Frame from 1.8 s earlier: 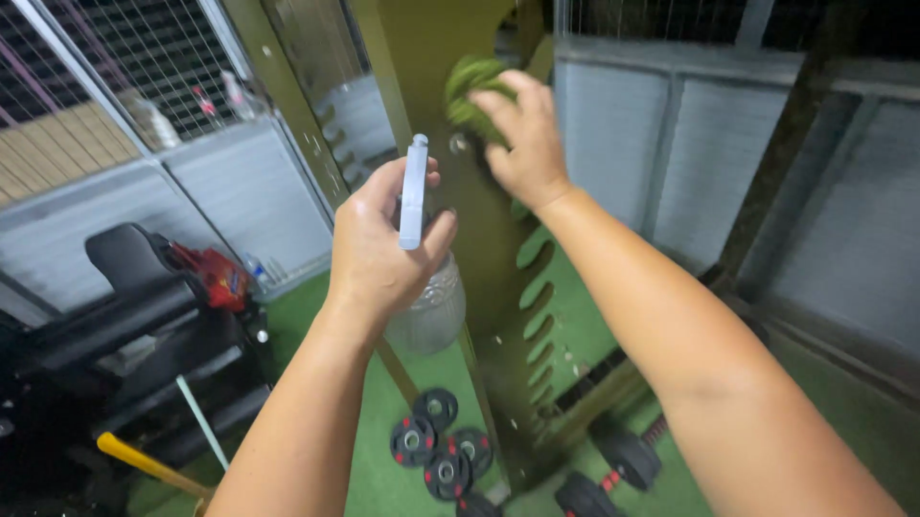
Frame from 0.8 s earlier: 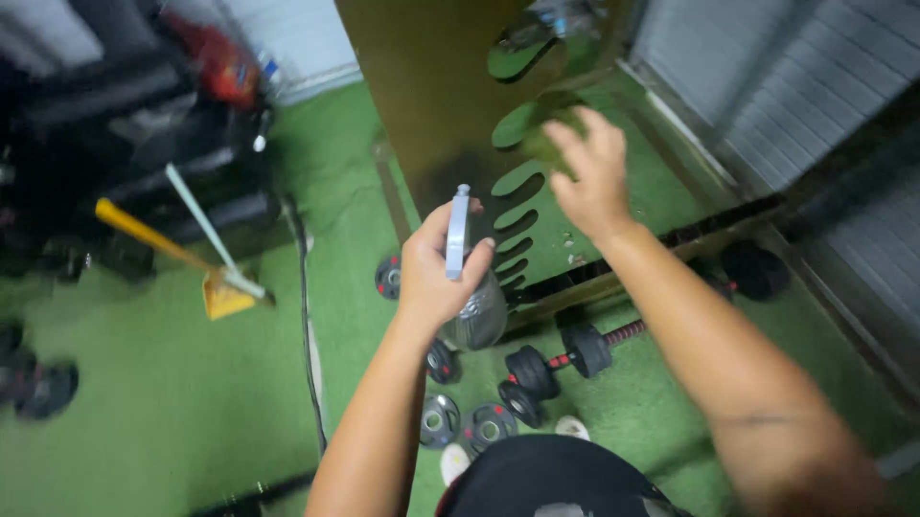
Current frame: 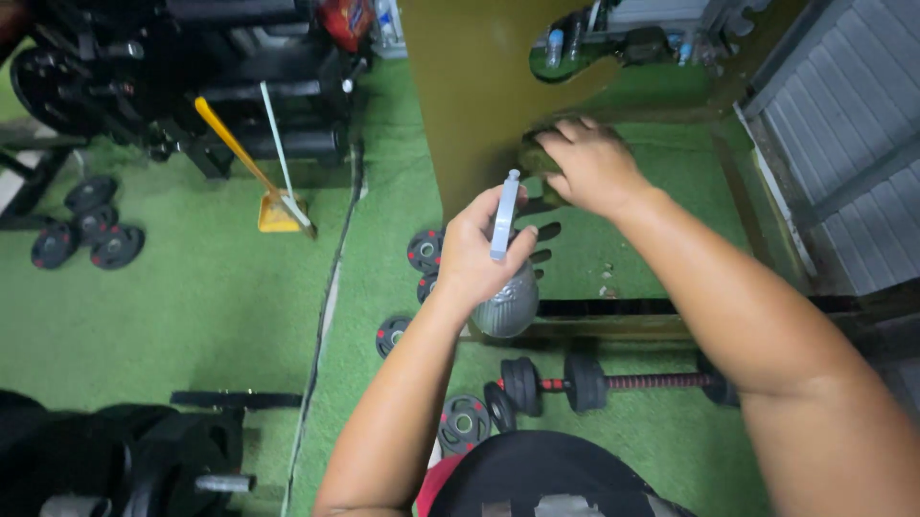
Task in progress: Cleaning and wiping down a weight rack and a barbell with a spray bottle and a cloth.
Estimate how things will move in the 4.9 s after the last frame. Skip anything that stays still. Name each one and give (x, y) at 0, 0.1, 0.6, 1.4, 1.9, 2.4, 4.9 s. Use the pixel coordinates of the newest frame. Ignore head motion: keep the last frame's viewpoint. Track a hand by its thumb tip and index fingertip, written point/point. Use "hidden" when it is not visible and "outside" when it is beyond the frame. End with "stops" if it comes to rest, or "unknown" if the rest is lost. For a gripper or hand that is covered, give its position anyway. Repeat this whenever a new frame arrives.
translucent grey spray bottle: (506, 276) (501, 276) (477, 250) (502, 241) (504, 241) (523, 91) outside
olive green cloth: (549, 152) (551, 166) (645, 131) (594, 75) (640, 32) outside hidden
left hand: (534, 234)/(520, 196) (529, 232)/(515, 190) (511, 207)/(505, 162) (538, 199)/(533, 152) (543, 196)/(537, 144) (575, 23)/outside outside
right hand: (547, 175)/(544, 135) (541, 167)/(552, 135) (633, 131)/(670, 105) (579, 101)/(605, 54) (656, 35)/outside outside unknown

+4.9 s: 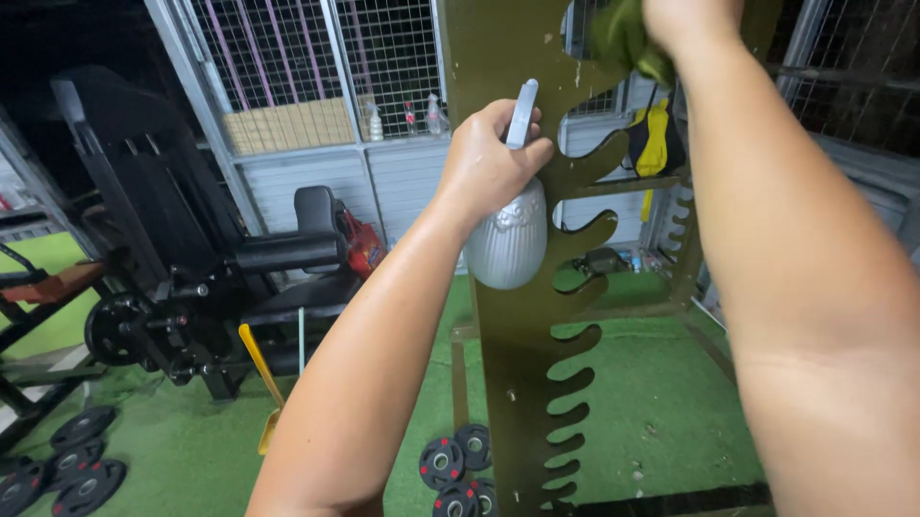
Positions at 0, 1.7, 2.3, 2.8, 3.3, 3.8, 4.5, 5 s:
translucent grey spray bottle: (510, 205) (524, 193) (521, 210) (538, 325) (540, 484) outside outside outside
olive green cloth: hidden hidden hidden (635, 262) (625, 407) (618, 440) (605, 473) (566, 510)
left hand: (548, 144)/(533, 118) (564, 139)/(548, 105) (554, 154)/(541, 122) (567, 290)/(565, 250) (559, 458)/(555, 425) outside/(552, 504) outside outside

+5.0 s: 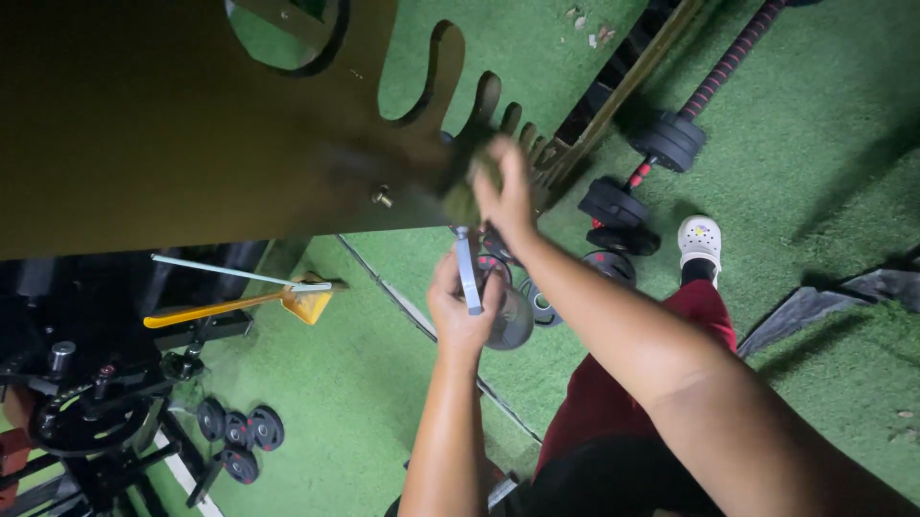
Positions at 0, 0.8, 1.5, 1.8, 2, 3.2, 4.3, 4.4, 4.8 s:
translucent grey spray bottle: (494, 299) (508, 298) (547, 299) (558, 308) (564, 307) (589, 281) (640, 222) (644, 205) (653, 166)
olive green cloth: (471, 178) (504, 188) (570, 160) (559, 170) (539, 234) (561, 155) (596, 160) (609, 126) (646, 81)
left hand: (499, 272)/(479, 242) (514, 273)/(499, 251) (552, 279)/(536, 252) (561, 283)/(552, 267) (566, 285)/(557, 264) (590, 257)/(580, 246) (636, 198)/(621, 188) (643, 183)/(623, 170) (655, 140)/(635, 128)
right hand: (480, 169)/(493, 144) (516, 187)/(519, 164) (563, 171)/(584, 151) (545, 194)/(559, 166) (540, 217)/(539, 207) (557, 164)/(571, 137) (600, 156)/(589, 139) (618, 125)/(616, 102) (646, 93)/(637, 72)

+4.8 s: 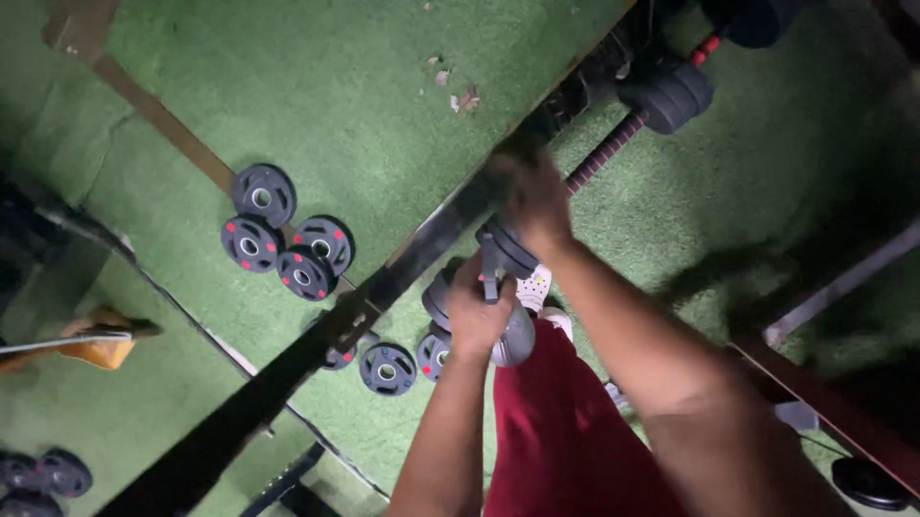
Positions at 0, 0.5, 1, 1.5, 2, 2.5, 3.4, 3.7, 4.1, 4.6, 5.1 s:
translucent grey spray bottle: (505, 314) (545, 273) (579, 228) (604, 194) (616, 172) (670, 166) outside hidden hidden hidden hidden
olive green cloth: (515, 169) (621, 86) (636, 51) (649, 24) outside (681, 67) hidden hidden hidden hidden hidden
left hand: (511, 277)/(490, 249) (561, 241)/(543, 209) (598, 190)/(585, 168) (619, 150)/(593, 127) (631, 129)/(600, 106) (689, 114)/(662, 82) unknown
right hand: (514, 184)/(504, 155) (611, 133)/(600, 111) (628, 94)/(615, 74) (647, 60)/(642, 50) (685, 20)/outside (698, 76)/(692, 41) unknown

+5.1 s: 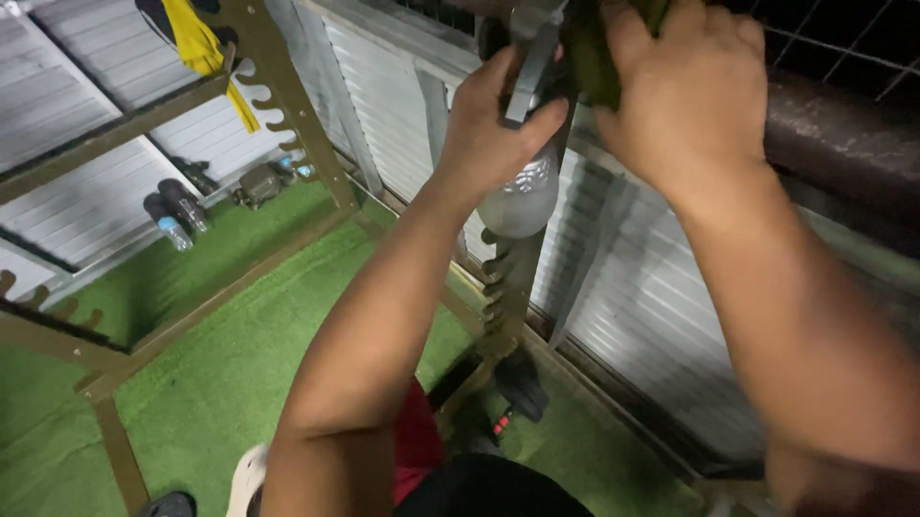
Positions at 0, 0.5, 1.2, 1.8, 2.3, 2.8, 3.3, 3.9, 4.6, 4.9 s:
translucent grey spray bottle: (523, 158) (492, 153) (417, 161) (414, 177) (424, 185) (394, 79) (427, 67) (424, 68) (472, 74) (444, 36)
olive green cloth: (601, 52) (614, 41) (831, 143) outside (715, 150) (596, 40) outside (574, 117) (573, 93) (574, 50)
left hand: (561, 105)/(550, 55) (536, 123)/(552, 71) (455, 151)/(505, 113) (457, 164)/(502, 127) (460, 174)/(503, 140) (423, 54)/(440, 3) (453, 46)/(461, 12) (447, 51)/(460, 9) (501, 50)/(516, 14) (473, 6)/outside
right hand: (607, 111)/(617, 17) (590, 123)/(603, 12) (757, 232)/(810, 120) outside (775, 176)/(756, 101) (592, 17)/outside outside (555, 111)/(608, 86) (609, 65)/(607, 36) (566, 42)/(610, 3)

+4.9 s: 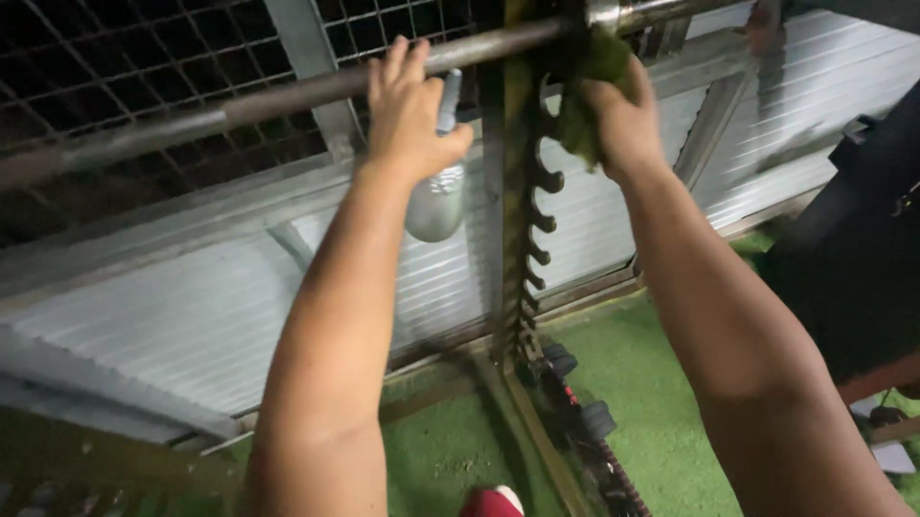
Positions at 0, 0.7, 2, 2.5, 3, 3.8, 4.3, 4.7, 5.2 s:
translucent grey spray bottle: (438, 175) (336, 199) (350, 194) (364, 188) (403, 157) (429, 157) (356, 179) (319, 186) (292, 192)
olive green cloth: (589, 89) (401, 72) (404, 67) (400, 60) (491, 28) (483, 91) (411, 99) (346, 61) (338, 75)
left hand: (465, 130)/(439, 101) (358, 164)/(339, 143) (366, 161)/(349, 144) (375, 153)/(355, 139) (415, 135)/(398, 109) (458, 113)/(447, 87) (374, 131)/(370, 108) (341, 146)/(332, 120) (313, 147)/(306, 120)
right hand: (589, 86)/(589, 51) (432, 121)/(394, 82) (431, 108)/(404, 49) (424, 98)/(407, 47) (491, 68)/(498, 5) (488, 80)/(477, 70) (405, 94)/(400, 70) (353, 125)/(322, 75) (359, 132)/(326, 86)

